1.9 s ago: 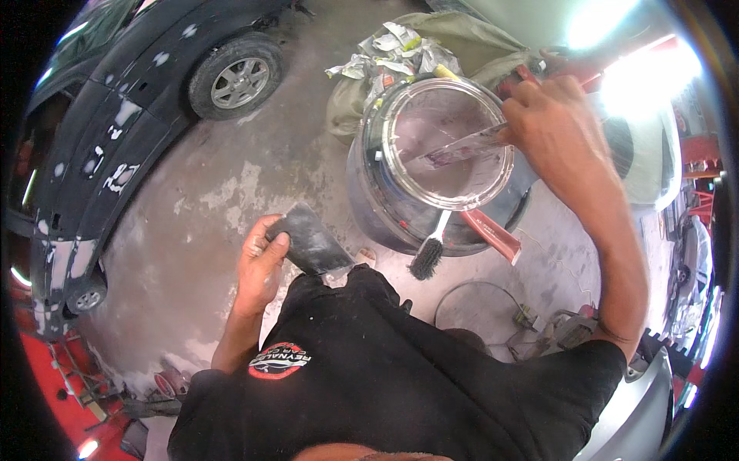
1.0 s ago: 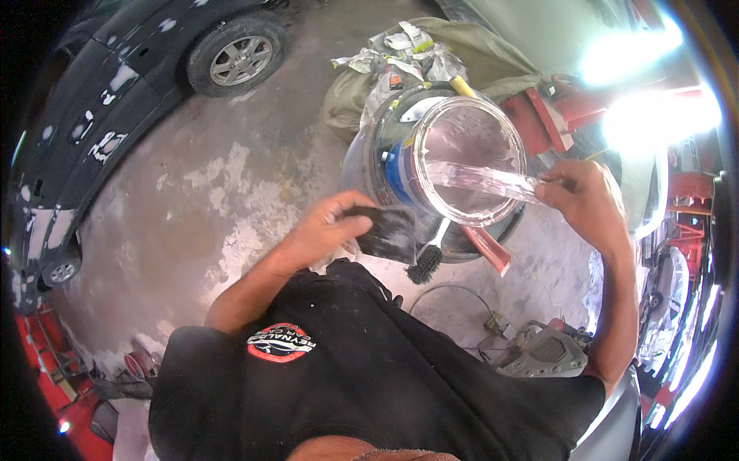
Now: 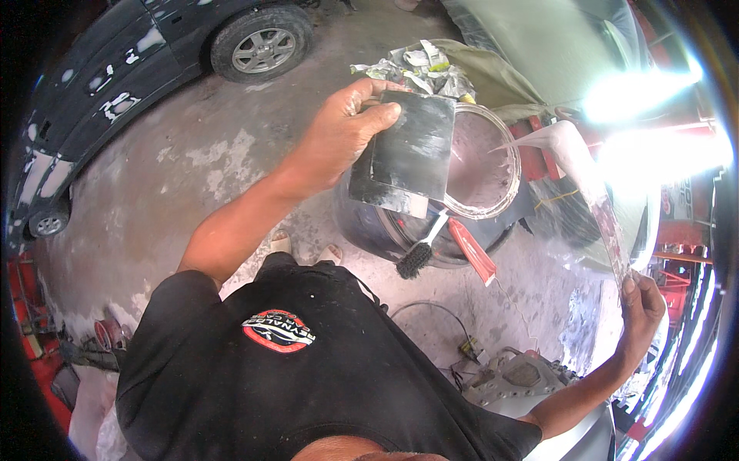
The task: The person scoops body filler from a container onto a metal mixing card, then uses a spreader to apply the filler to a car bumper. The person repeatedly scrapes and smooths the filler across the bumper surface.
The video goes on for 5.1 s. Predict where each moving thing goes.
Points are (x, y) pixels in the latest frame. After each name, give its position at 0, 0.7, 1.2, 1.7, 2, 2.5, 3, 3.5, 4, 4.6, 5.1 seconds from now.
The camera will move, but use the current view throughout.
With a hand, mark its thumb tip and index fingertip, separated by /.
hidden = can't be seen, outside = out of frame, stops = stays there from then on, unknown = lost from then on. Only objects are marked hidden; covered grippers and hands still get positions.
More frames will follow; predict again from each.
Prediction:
metal mixing card: (410, 148) (427, 175) (429, 173) (435, 175) (392, 138) (325, 158) (201, 233) (181, 257) (198, 252) (221, 259) (188, 243)
metal spreader blade: hidden hidden hidden hidden hidden (339, 233) (348, 234) (193, 255) (221, 281) (249, 243) (231, 253)
long metal stirring stick: (598, 202) (505, 211) (523, 204) (578, 200) (522, 165) (526, 203) stops
left hand: (399, 108)/(408, 95) (422, 132)/(435, 128) (419, 134)/(431, 121) (429, 139)/(440, 128) (361, 110)/(368, 92) (281, 157)/(291, 150) (169, 226)/(186, 206) (167, 269)/(192, 244) (183, 247)/(199, 246) (196, 245)/(211, 233) (172, 246)/(189, 228)
right hand: (628, 283)/(628, 279) (557, 296)/(560, 264) (582, 287)/(584, 264) (607, 291)/(617, 268) (603, 220)/(588, 188) (338, 237)/(346, 208) (363, 241)/(370, 211) (218, 282)/(185, 280) (245, 301)/(216, 298) (270, 260)/(240, 253) (253, 280)/(217, 268)

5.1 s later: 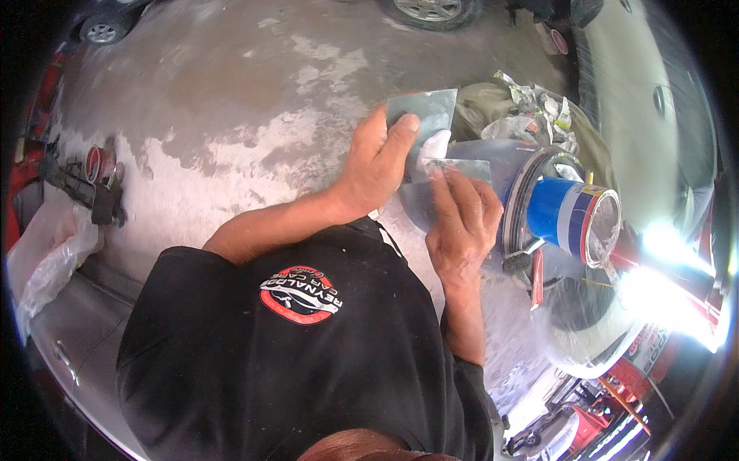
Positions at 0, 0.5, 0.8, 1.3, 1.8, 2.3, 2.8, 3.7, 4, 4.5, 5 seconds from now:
metal mixing card: (423, 129) (405, 107) (412, 139) (452, 165) (418, 152) (372, 168) (376, 201) (428, 238) (439, 243) (382, 219) (408, 235)
metal spreader blade: (460, 173) (586, 250) (558, 238) (500, 217) (436, 196) (430, 191) (440, 212) (500, 240) (479, 212) (411, 177) (435, 199)
left hand: (411, 118)/(424, 115) (392, 96)/(399, 82) (393, 109)/(407, 111) (424, 139)/(446, 134) (412, 129)/(411, 144) (360, 135)/(380, 138) (369, 169)/(390, 175) (424, 215)/(442, 213) (435, 216)/(445, 213) (374, 200)/(385, 191) (402, 214)/(410, 209)
right hand: (453, 208)/(439, 175) (568, 270)/(590, 245) (589, 269)/(598, 246) (564, 297)/(582, 269) (421, 229)/(408, 210) (428, 219)/(421, 192) (427, 241)/(420, 217) (488, 252)/(512, 235) (496, 253)/(494, 232) (515, 291)/(511, 294) (531, 284)/(529, 279)

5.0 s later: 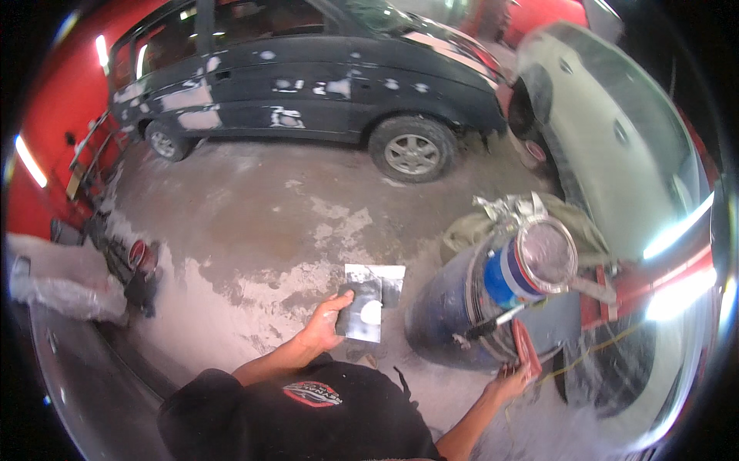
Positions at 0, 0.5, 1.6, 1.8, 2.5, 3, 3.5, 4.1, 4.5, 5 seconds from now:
metal mixing card: (361, 311) (344, 305) (231, 297) (244, 294) (306, 305) (309, 320) (293, 330) (281, 342) stops
metal spreader blade: (379, 280) (355, 272) (231, 266) (245, 263) (303, 270) (304, 286) (281, 294) (266, 306) stops
red hardener tube: (525, 349) (559, 351) (311, 293) (332, 293) (385, 304) (371, 313) (343, 319) (318, 325) (323, 327) (325, 324)
left hand: (352, 291)/(362, 291) (330, 289)/(344, 286) (216, 286)/(228, 280) (228, 282)/(242, 275) (287, 291)/(299, 285) (293, 306)/(305, 302) (280, 315)/(291, 308) (267, 327)/(280, 319) stops
right hand: (528, 364)/(529, 362) (579, 353)/(589, 344) (330, 267)/(324, 261) (339, 269)/(331, 266) (378, 288)/(371, 282) (364, 284)/(358, 293) (328, 305)/(326, 303) (299, 315)/(301, 315) (302, 301)/(307, 313) (305, 314)/(305, 312)

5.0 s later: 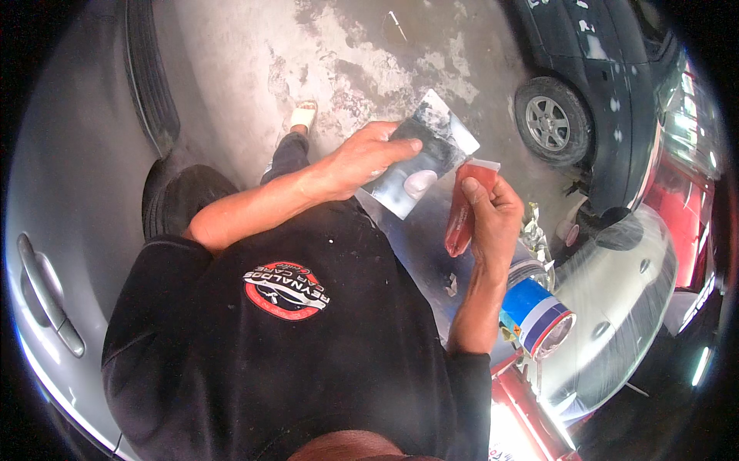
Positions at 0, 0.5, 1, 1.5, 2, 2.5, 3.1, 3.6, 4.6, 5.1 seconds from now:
metal mixing card: (409, 172) (415, 169) (403, 156) (458, 191) (467, 173) (500, 162) (488, 152) (432, 130) (421, 133) (412, 136)
metal spreader blade: (445, 127) (452, 126) (456, 137) (512, 174) (520, 156) (553, 147) (531, 132) (475, 103) (469, 103) (457, 104)
red hardener tube: (466, 207) (465, 204) (518, 196) (541, 199) (530, 194) (529, 191) (528, 186) (501, 196) (510, 211) (506, 211)
left hand: (420, 145)/(432, 147) (425, 147)/(433, 149) (415, 126)/(427, 128) (468, 159)/(477, 162) (476, 142)/(492, 149) (510, 126)/(527, 137) (491, 123)/(504, 132) (431, 102)/(446, 105) (422, 106)/(438, 102) (412, 107)/(428, 104)
right hand: (470, 180)/(466, 174) (467, 175)/(462, 176) (548, 192)/(545, 181) (551, 200)/(553, 188) (549, 205)/(552, 191) (554, 211)/(555, 192) (495, 185)/(512, 168) (473, 200)/(482, 190) (502, 220)/(502, 210) (505, 220)/(503, 211)

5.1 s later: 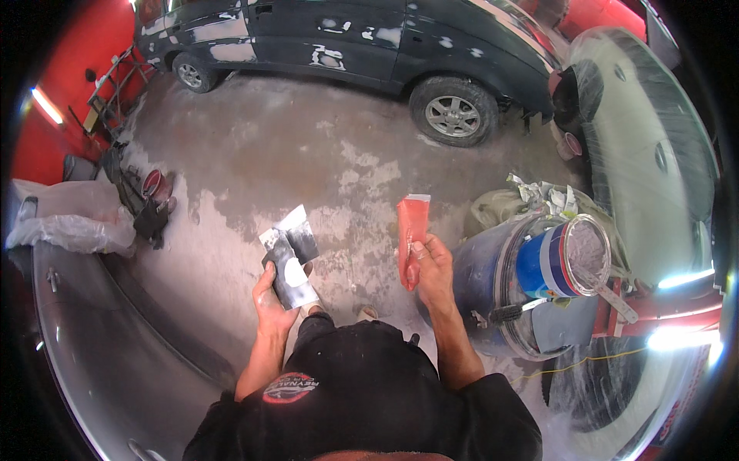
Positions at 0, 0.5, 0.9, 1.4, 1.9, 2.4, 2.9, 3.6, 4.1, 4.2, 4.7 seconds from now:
metal mixing card: (290, 274) (288, 263) (311, 261) (293, 277) (305, 271) (321, 274) (321, 280) stops
metal spreader blade: (292, 232) (295, 221) (323, 217) (297, 235) (308, 232) (325, 234) (322, 240) stops
red hardener tube: (411, 240) (402, 249) (425, 263) (411, 270) (411, 272) (401, 278) (394, 277) (380, 277) (375, 288) (373, 291) (373, 284)
left hand: (269, 263)/(280, 250) (269, 250)/(279, 237) (292, 247)/(304, 234) (272, 268)/(283, 254) (284, 260)/(299, 253) (307, 255)/(319, 251) (308, 261)/(319, 257) (310, 265)/(322, 262) (311, 266)/(322, 262) (311, 266)/(322, 262) (314, 267)/(328, 260)
right hand: (417, 246)/(411, 242) (411, 247)/(405, 236) (437, 251)/(428, 245) (421, 251)/(413, 242) (419, 249)/(411, 246) (409, 250)/(402, 248) (398, 245)/(389, 241) (371, 258)/(367, 254) (364, 261)/(360, 259) (361, 272)/(358, 268) (361, 266)/(360, 262)

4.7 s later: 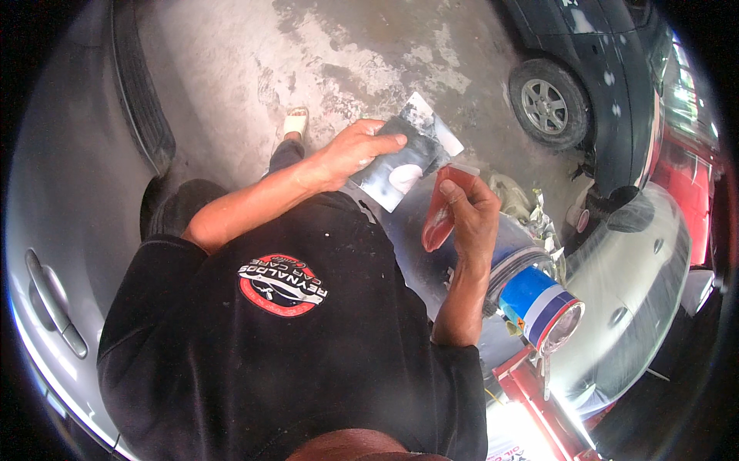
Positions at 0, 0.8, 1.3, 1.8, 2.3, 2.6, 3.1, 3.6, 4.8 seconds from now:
metal mixing card: (396, 165) (403, 167) (403, 166) (409, 167) (411, 172) (412, 172) (412, 171) (412, 169) (428, 173)
metal spreader blade: (431, 127) (442, 127) (443, 128) (449, 131) (452, 138) (452, 135) (453, 135) (454, 135) (467, 145)
red hardener tube: (442, 207) (450, 205) (449, 200) (456, 214) (455, 212) (455, 211) (455, 210) (452, 206) (476, 203)
left hand: (405, 141)/(418, 144) (413, 146)/(424, 150) (416, 147)/(427, 147) (422, 140)/(434, 149) (420, 151)/(426, 156) (422, 150)/(429, 156) (421, 147)/(426, 157) (427, 148)/(436, 153) (443, 157)/(452, 161)
right hand: (448, 183)/(445, 175) (450, 178)/(446, 174) (449, 173)/(446, 177) (472, 186)/(464, 182) (468, 183)/(462, 185) (467, 181)/(465, 180) (460, 183)/(459, 181) (458, 180)/(456, 178) (471, 192)/(476, 197)

